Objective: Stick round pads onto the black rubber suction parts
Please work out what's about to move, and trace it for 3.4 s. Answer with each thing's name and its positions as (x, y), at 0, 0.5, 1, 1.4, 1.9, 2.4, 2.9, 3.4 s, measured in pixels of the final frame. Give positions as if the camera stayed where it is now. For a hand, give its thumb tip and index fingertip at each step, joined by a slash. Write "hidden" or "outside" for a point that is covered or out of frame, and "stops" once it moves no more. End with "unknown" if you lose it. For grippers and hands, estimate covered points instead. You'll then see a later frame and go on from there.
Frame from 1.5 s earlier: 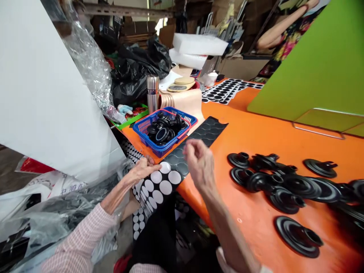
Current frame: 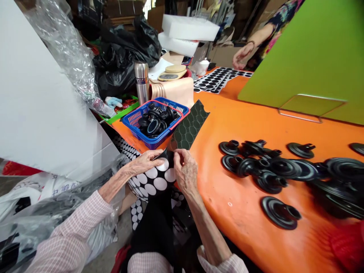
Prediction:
black rubber suction part: (279, 212) (279, 212) (279, 212) (279, 212) (289, 215) (274, 228) (268, 246) (258, 240)
round black pad: (169, 155) (171, 151) (186, 179) (240, 222) outside outside (292, 265) (278, 256)
left hand: (166, 162)/(170, 157) (172, 158)/(170, 160) (175, 171)/(168, 176) (247, 213)/(237, 202) (300, 221)/(304, 210) (301, 238)/(298, 234) outside/(294, 251) (277, 264)/(281, 246)
right hand: (174, 150)/(172, 153) (171, 153)/(171, 154) (195, 189)/(184, 185) (240, 238)/(241, 213) outside outside outside (295, 267)/(278, 262)

